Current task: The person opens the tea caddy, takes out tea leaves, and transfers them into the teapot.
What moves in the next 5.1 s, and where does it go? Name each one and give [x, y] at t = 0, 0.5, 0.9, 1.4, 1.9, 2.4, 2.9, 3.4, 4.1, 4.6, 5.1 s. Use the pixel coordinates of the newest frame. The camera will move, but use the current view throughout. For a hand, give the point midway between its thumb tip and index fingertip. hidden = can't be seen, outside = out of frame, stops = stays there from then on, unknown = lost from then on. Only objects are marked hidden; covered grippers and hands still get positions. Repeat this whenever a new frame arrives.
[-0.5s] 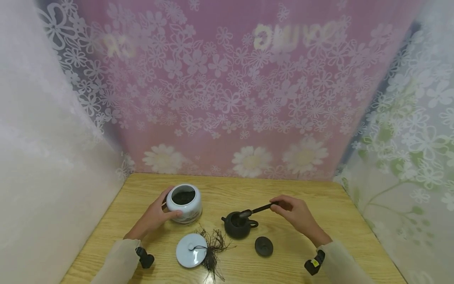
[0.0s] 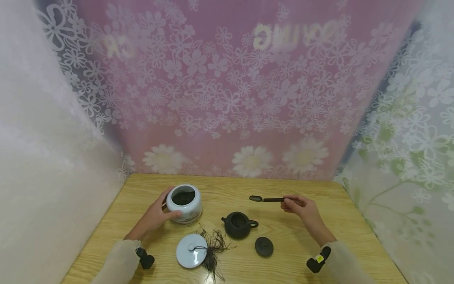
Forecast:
dark tea scoop: [269, 200] [276, 199] [278, 203] [277, 206] [275, 208] stops
small dark teapot lid: [264, 247] [264, 247] [264, 247] [264, 247] [264, 247] [264, 247] [264, 247] [264, 247] [263, 246] [263, 247] [259, 231]
right hand: [288, 198] [295, 197] [295, 201] [294, 209] [291, 217] [289, 216] [281, 207] [269, 220] [266, 242] [267, 244] [263, 229]

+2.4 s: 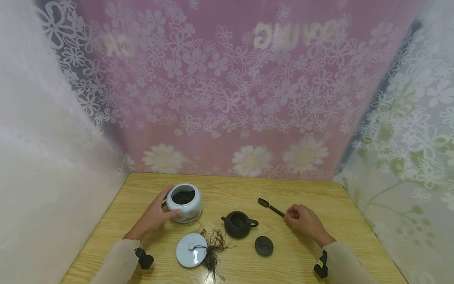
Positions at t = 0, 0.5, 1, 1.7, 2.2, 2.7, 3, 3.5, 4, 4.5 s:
small dark teapot lid: [264, 245] [264, 245] [264, 245] [263, 246] [263, 246] [259, 231] [251, 222] [241, 219] stops
left hand: [182, 196] [191, 184] [217, 192] [235, 214] [238, 219] stops
right hand: [289, 215] [281, 206] [269, 220] [266, 242] [267, 244] [263, 228] [255, 220] [245, 215] [242, 216] [241, 217]

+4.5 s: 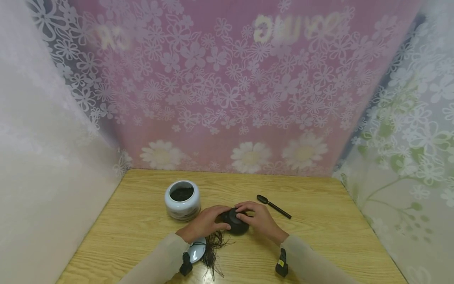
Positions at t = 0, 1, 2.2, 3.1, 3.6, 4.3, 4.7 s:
white tea caddy lid with tassel: [196, 250] [196, 250] [189, 244] [191, 219] [195, 198] [181, 186] [179, 186]
left hand: [237, 216] [205, 182] [188, 190] [186, 190] [186, 190] [190, 190] [190, 190]
right hand: [240, 214] [214, 209] [189, 243] [193, 218] [197, 197] [185, 185] [183, 185]

